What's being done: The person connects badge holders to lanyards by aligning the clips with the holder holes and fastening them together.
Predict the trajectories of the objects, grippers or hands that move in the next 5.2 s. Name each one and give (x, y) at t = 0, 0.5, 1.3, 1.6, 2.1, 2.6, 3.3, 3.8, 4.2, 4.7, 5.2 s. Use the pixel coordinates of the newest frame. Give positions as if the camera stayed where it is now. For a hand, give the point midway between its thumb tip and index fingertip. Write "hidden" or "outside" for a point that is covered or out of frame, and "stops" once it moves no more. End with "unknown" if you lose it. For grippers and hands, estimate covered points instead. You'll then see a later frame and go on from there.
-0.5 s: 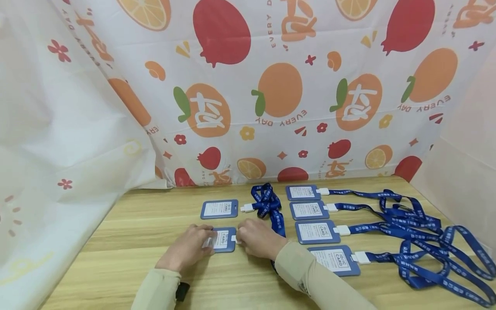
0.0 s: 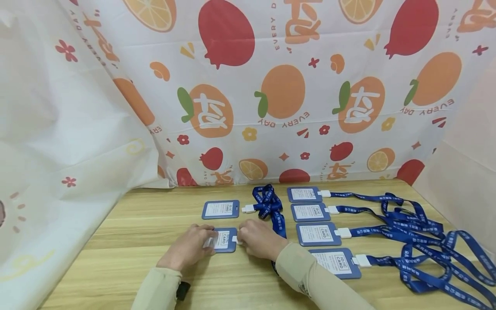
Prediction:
blue lanyard with white clip: (280, 228) (280, 228) (274, 245) stops
blue lanyard with white clip: (266, 201) (266, 201) (266, 201) (266, 201) (262, 190) stops
right hand: (229, 243) (227, 244) (223, 229) (229, 219) (236, 205) (238, 207) (235, 209) stops

